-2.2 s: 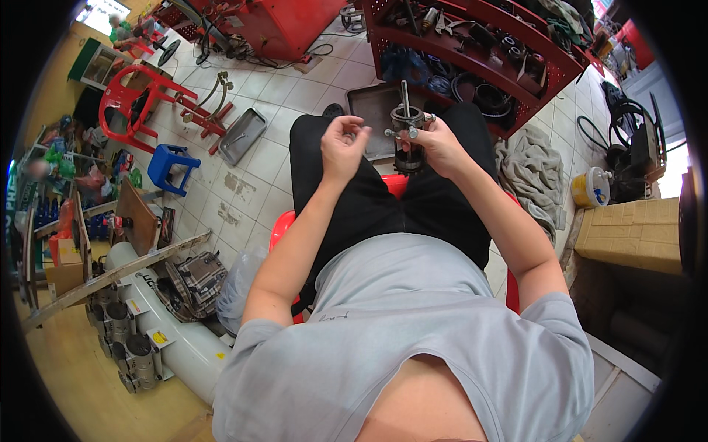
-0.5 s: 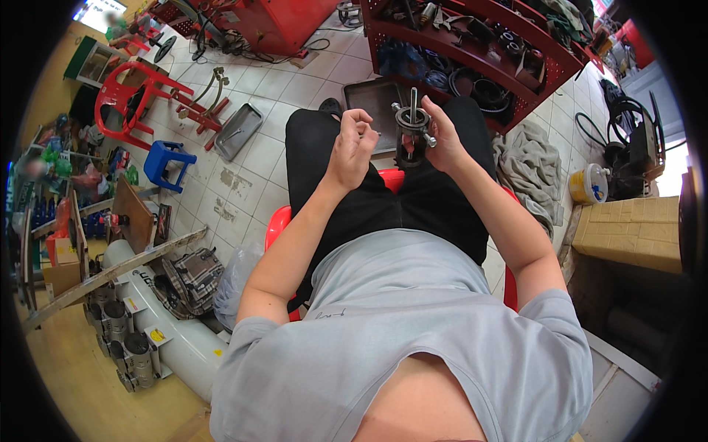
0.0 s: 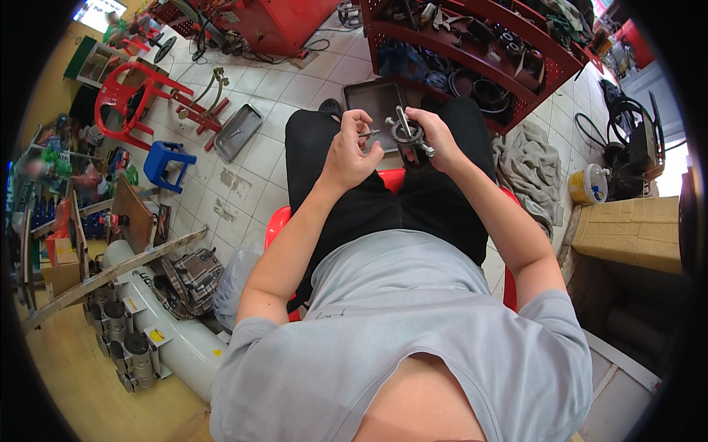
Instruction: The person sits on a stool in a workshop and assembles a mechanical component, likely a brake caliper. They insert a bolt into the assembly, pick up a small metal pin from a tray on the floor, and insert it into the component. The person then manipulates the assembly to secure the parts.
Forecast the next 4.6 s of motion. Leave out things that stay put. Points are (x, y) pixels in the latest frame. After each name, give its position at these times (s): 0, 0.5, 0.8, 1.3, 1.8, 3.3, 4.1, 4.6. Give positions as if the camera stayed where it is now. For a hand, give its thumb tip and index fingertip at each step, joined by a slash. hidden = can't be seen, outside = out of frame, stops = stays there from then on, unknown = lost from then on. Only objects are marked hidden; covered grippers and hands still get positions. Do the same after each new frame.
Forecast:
cylindrical metal puller assembly: (409, 139) (406, 156) (403, 161) (400, 160) (399, 161) (402, 153) (409, 145) (405, 153)
right hand: (408, 110)/(400, 123) (391, 125)/(387, 134) (387, 132)/(386, 143) (388, 131)/(389, 143) (387, 133)/(389, 145) (395, 124)/(392, 135) (402, 108)/(400, 120) (393, 126)/(390, 137)

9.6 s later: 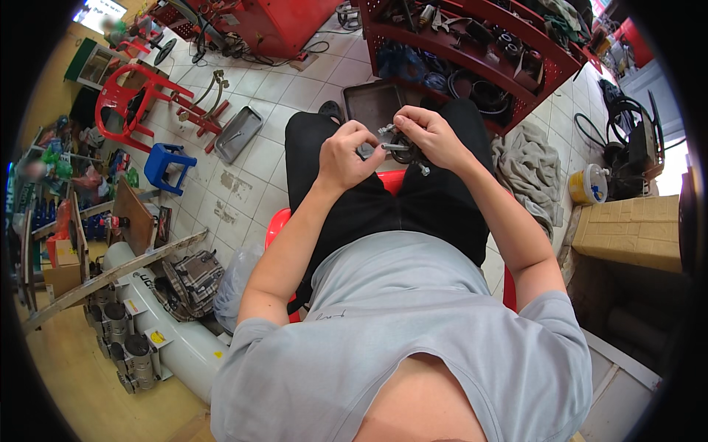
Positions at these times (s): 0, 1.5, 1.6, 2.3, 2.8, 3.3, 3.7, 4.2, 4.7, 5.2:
cylindrical metal puller assembly: (405, 149) (421, 129) (420, 129) (413, 140) (377, 127) (375, 125) (380, 123) (395, 126) (397, 124) (391, 121)
silver hex bolt: (386, 129) (408, 104) (407, 105) (390, 123) (354, 115) (359, 117) (363, 118) (368, 119) (372, 114) (366, 117)
silver hex bolt: hidden (354, 138) (362, 146) hidden hidden (381, 138) hidden hidden hidden hidden
left hand: (377, 146)/(375, 130) (350, 132)/(360, 133) (358, 136)/(368, 133) (416, 143)/(410, 148) (384, 112)/(385, 130) (360, 102)/(387, 119) (375, 112)/(389, 116) (393, 119)/(397, 123) (395, 116)/(392, 118) (390, 120)/(383, 121)
right hand: (397, 120)/(394, 130) (430, 92)/(417, 99) (429, 94)/(417, 100) (411, 100)/(398, 113) (418, 104)/(414, 110) (387, 144)/(389, 138) (388, 133)/(387, 127) (401, 112)/(398, 114) (404, 110)/(400, 112) (399, 118)/(396, 118)

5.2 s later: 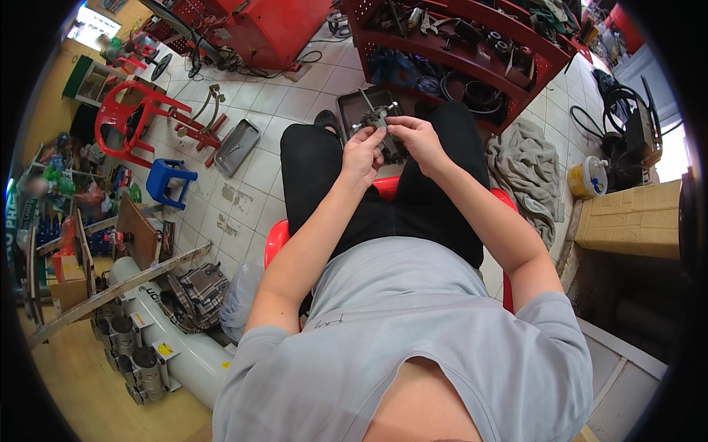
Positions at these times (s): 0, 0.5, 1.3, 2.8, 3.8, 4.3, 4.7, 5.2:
cylindrical metal puller assembly: (382, 128) (373, 125) (373, 122) (379, 125) (380, 124) (370, 108) (338, 61) (368, 59)
silver hex bolt: (357, 126) (353, 121) (352, 122) (359, 126) (358, 123) (349, 108) (310, 66) (331, 55)
silver hex bolt: hidden hidden hidden (384, 129) (384, 128) (379, 118) (353, 69) (386, 66)
left hand: (381, 127)/(375, 129) (372, 121)/(366, 125) (366, 118)/(373, 120) (377, 126)/(377, 130) (377, 127)/(380, 132) (372, 115)/(378, 113) (347, 71)/(348, 68) (375, 70)/(376, 61)
right hand: (390, 125)/(387, 125) (382, 140)/(389, 141) (381, 158)/(375, 149) (391, 130)/(390, 122) (385, 131)/(399, 136) (380, 125)/(390, 124) (359, 82)/(373, 77) (385, 79)/(402, 74)

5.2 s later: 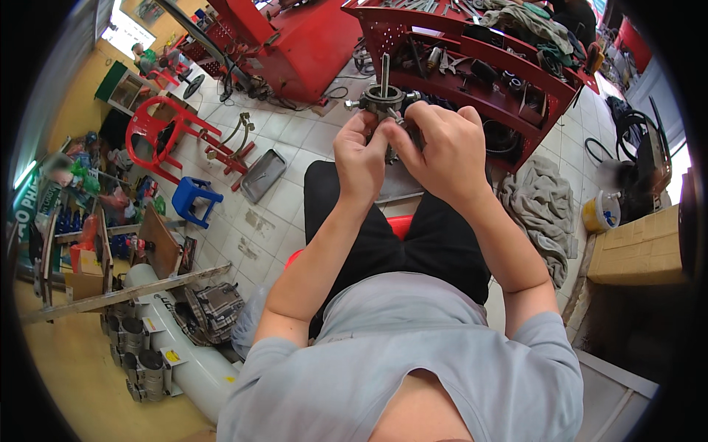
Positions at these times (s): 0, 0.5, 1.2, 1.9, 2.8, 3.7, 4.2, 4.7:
silver hex bolt: (352, 104) (361, 106) (359, 107) (363, 113) (352, 116) (354, 116) (350, 124) (355, 131)
silver hex bolt: (397, 117) (404, 115) (408, 118) (410, 125) (404, 132) (413, 134) (413, 137) (415, 139)
left hand: (389, 119)/(391, 110) (401, 124)/(400, 113) (399, 121)/(401, 113) (402, 127)/(406, 120) (396, 131)/(394, 119) (396, 129)/(393, 122) (391, 131)/(385, 125) (403, 135)/(393, 131)
right hand: (396, 129)/(411, 125) (405, 130)/(414, 118) (414, 132)/(425, 120) (412, 139)/(425, 131) (406, 148)/(415, 137) (410, 151)/(432, 136) (418, 152)/(435, 157) (416, 157)/(439, 154)

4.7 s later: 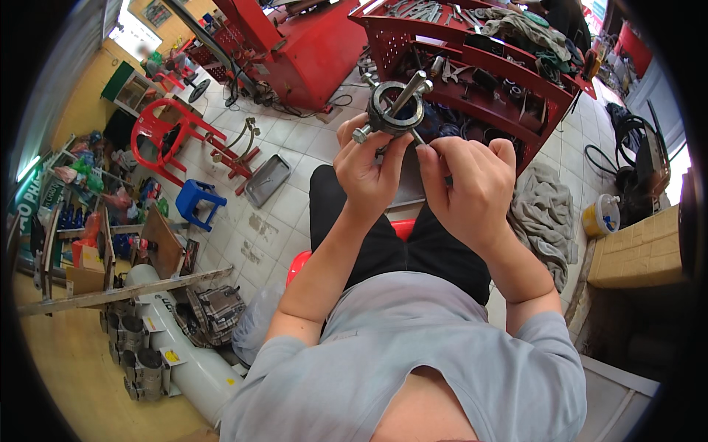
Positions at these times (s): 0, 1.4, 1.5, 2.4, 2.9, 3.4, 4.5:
silver hex bolt: (363, 133) (362, 135) (364, 137) (359, 149) (352, 152) stops
silver hex bolt: (419, 139) (418, 146) (420, 148) (421, 160) (416, 158) stops
left hand: (407, 137)/(398, 134) (396, 145)/(395, 135) (397, 145)/(396, 136) (409, 151)/(397, 146) (403, 153)/(393, 146) stops
right hand: (420, 157)/(441, 153) (411, 163)/(438, 161) (413, 162)/(438, 161) (410, 167)/(438, 168) (412, 176)/(436, 173) (414, 175)/(434, 167) (413, 177)/(433, 166)

